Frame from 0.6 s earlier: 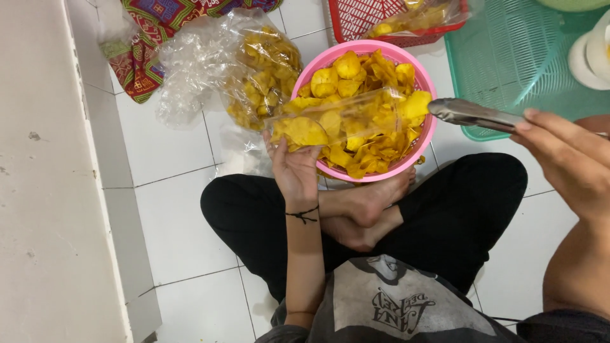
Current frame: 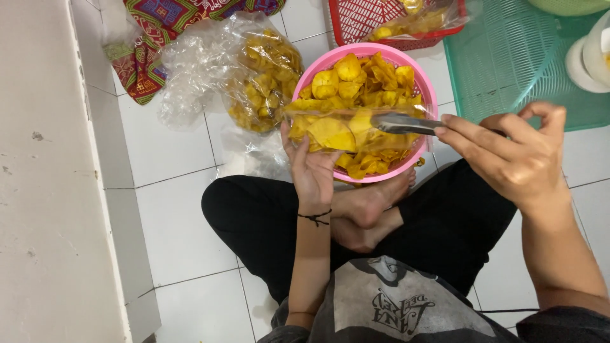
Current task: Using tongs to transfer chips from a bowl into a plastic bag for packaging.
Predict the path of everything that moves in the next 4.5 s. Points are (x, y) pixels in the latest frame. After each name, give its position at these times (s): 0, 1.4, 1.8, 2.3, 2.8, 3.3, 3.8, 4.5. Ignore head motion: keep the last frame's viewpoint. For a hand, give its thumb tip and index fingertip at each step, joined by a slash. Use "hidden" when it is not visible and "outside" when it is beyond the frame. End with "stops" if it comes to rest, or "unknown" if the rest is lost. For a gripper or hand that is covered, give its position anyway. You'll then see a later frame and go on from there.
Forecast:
metal tongs: (431, 127) (456, 131) (484, 125) (421, 134) (461, 109) (435, 130) (451, 120) (495, 135)
narrow clear plastic bag with chips: (349, 130) (332, 120) (335, 121) (350, 129) (336, 121) (328, 122) stops
yellow chip: (362, 123) (331, 117) (333, 119) hidden hidden hidden hidden hidden
yellow chip: hidden hidden (413, 106) (356, 127) (335, 121) hidden hidden hidden
left hand: (308, 141)/(287, 119) (286, 139)/(268, 124) (288, 139)/(271, 123) (304, 140)/(287, 120) (288, 142)/(271, 124) (281, 144)/(265, 129) (281, 144)/(265, 130) (280, 142)/(260, 123)
right hand: (455, 123)/(440, 124) (457, 140)/(463, 131) (507, 136)/(514, 122) (446, 130)/(434, 129) (487, 118)/(495, 110) (426, 140)/(432, 127) (455, 129)/(463, 123) (497, 152)/(508, 127)

